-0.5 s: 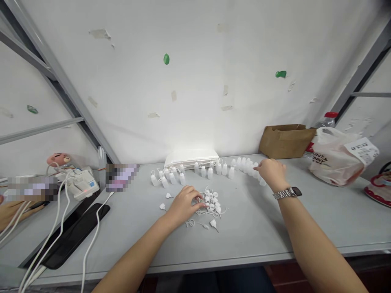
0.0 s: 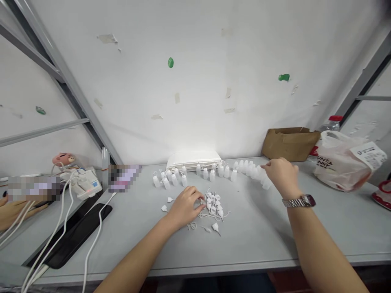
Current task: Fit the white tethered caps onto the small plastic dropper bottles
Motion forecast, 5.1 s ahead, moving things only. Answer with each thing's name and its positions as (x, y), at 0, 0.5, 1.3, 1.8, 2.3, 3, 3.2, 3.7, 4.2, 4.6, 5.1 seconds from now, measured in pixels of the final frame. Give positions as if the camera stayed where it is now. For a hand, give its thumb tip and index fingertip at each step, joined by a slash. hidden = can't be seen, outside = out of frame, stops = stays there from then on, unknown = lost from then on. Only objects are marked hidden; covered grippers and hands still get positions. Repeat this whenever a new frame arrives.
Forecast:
small translucent dropper bottle: (263, 173) (225, 190) (217, 182) (203, 191) (204, 192) (203, 192) (205, 191) (203, 190) (203, 192) (200, 191) (198, 191)
thin white tether with ring: hidden hidden (202, 197) (197, 192) (199, 195) (199, 194) (199, 195) (200, 195) (198, 193) (197, 191) (197, 190)
left hand: (205, 205)/(206, 202) (207, 207)/(208, 201) (204, 197)/(202, 199) (196, 185)/(197, 188) (198, 187)/(200, 185) (197, 184)/(201, 185) (198, 186)/(201, 185) (199, 187)/(201, 185) (198, 186)/(203, 184) (195, 183)/(198, 180) (196, 183)/(200, 183)
right hand: (264, 165)/(266, 169) (224, 182)/(227, 186) (213, 186)/(220, 191) (204, 195)/(205, 200) (206, 196)/(206, 195) (205, 197)/(203, 192) (206, 197)/(203, 190) (207, 196)/(204, 189) (202, 195)/(202, 200) (201, 196)/(202, 197) (202, 191)/(201, 201)

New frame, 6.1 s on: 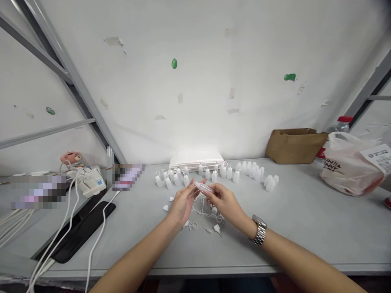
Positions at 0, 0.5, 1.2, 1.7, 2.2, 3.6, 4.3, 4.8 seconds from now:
right hand: (205, 191)/(205, 193) (204, 196)/(206, 199) (201, 200)/(200, 192) (210, 183)/(206, 196) (206, 188)/(202, 197) (203, 192)/(202, 198) (202, 193)/(202, 196) (206, 189)/(206, 195)

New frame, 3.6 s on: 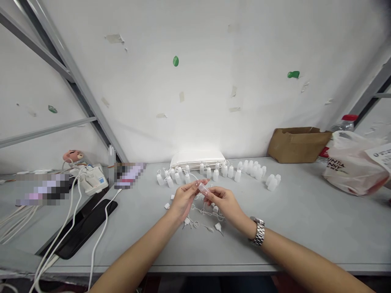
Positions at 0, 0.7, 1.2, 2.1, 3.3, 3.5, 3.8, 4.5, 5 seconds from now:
small translucent dropper bottle: (203, 190) (205, 190) (206, 188) (216, 175) (213, 177) (212, 177) (212, 176) (207, 186) (207, 189)
thin white tether with ring: (197, 179) (199, 178) (200, 178) (210, 163) (206, 166) (205, 166) (205, 166) (196, 177) (196, 178)
white needle-tip cap: hidden hidden hidden hidden (203, 196) (203, 193) (202, 191) (198, 184) (200, 186)
left hand: (199, 182)/(205, 183) (199, 182)/(206, 182) (201, 182)/(208, 183) (202, 202)/(215, 201) (206, 198)/(205, 197) (204, 194)/(205, 193) (204, 193)/(207, 187) (196, 182)/(197, 177) (197, 183)/(198, 179)
right hand: (204, 191)/(203, 197) (204, 192)/(203, 195) (207, 188)/(208, 194) (221, 176)/(217, 183) (217, 179)/(214, 185) (217, 179)/(214, 185) (218, 179)/(216, 187) (209, 189)/(209, 190) (208, 194)/(209, 192)

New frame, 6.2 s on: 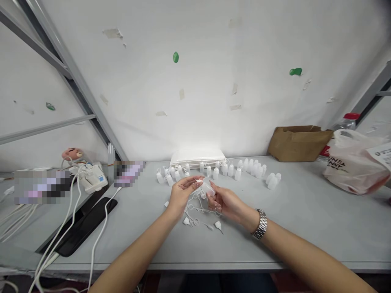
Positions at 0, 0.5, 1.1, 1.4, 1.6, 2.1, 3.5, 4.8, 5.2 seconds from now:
thin white tether with ring: (201, 186) (200, 187) (200, 191) (201, 191) (201, 192) (201, 195) (199, 195) (201, 192) (201, 195)
right hand: (211, 181)/(209, 200) (209, 185)/(208, 188) (211, 183)/(209, 196) (210, 184)/(209, 193) (211, 184)/(210, 196) (208, 188)/(208, 193) (209, 186)/(211, 196) (211, 182)/(210, 197) (210, 184)/(211, 201)

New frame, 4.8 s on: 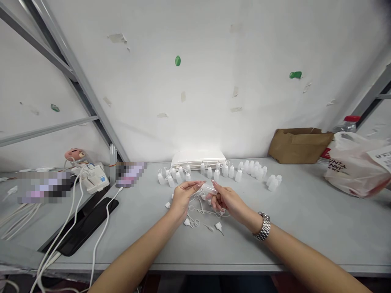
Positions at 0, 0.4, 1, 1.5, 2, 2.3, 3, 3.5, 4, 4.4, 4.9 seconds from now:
small translucent dropper bottle: (209, 188) (208, 191) (211, 185) (206, 195) (209, 191) (208, 193) (207, 196) (210, 189) stops
thin white tether with ring: (202, 193) (201, 196) (204, 189) (197, 192) (197, 189) (201, 189) (201, 191) (198, 183) (201, 185) stops
white needle-tip cap: (203, 186) (203, 188) (204, 181) (198, 195) (201, 190) (202, 192) (201, 196) (202, 187) stops
left hand: (201, 184)/(201, 183) (201, 185)/(199, 185) (201, 187)/(204, 177) (196, 186)/(203, 186) (199, 190)/(203, 188) (195, 189)/(205, 190) (201, 186)/(202, 180) (196, 180)/(195, 177) (198, 184)/(199, 181) stops
right hand: (212, 182)/(211, 198) (211, 185)/(211, 202) (210, 189)/(212, 188) (207, 200)/(205, 195) (210, 196)/(208, 190) (209, 191)/(213, 202) (209, 190)/(213, 205) (213, 183)/(214, 200) (213, 182)/(214, 197) (213, 182)/(214, 197) (212, 185)/(215, 199)

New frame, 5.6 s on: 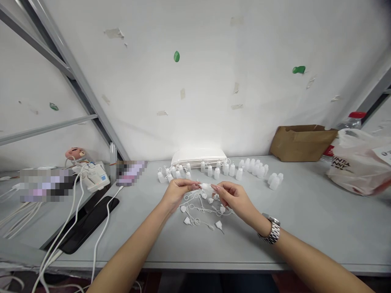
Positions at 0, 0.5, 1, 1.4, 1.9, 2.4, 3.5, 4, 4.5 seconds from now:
left hand: (199, 186)/(198, 183) (198, 187)/(198, 184) (198, 187)/(198, 184) (198, 190)/(200, 186) (193, 179)/(195, 178) (196, 183)/(198, 182) (194, 179)/(195, 178) (195, 180)/(200, 181) (196, 181)/(200, 183)
right hand: (215, 185)/(218, 198) (214, 186)/(216, 198) (213, 190)/(213, 197) (213, 194)/(213, 196) (214, 185)/(213, 195) (213, 186)/(213, 195) (214, 186)/(215, 196) (214, 187)/(214, 197) (213, 189)/(212, 196)

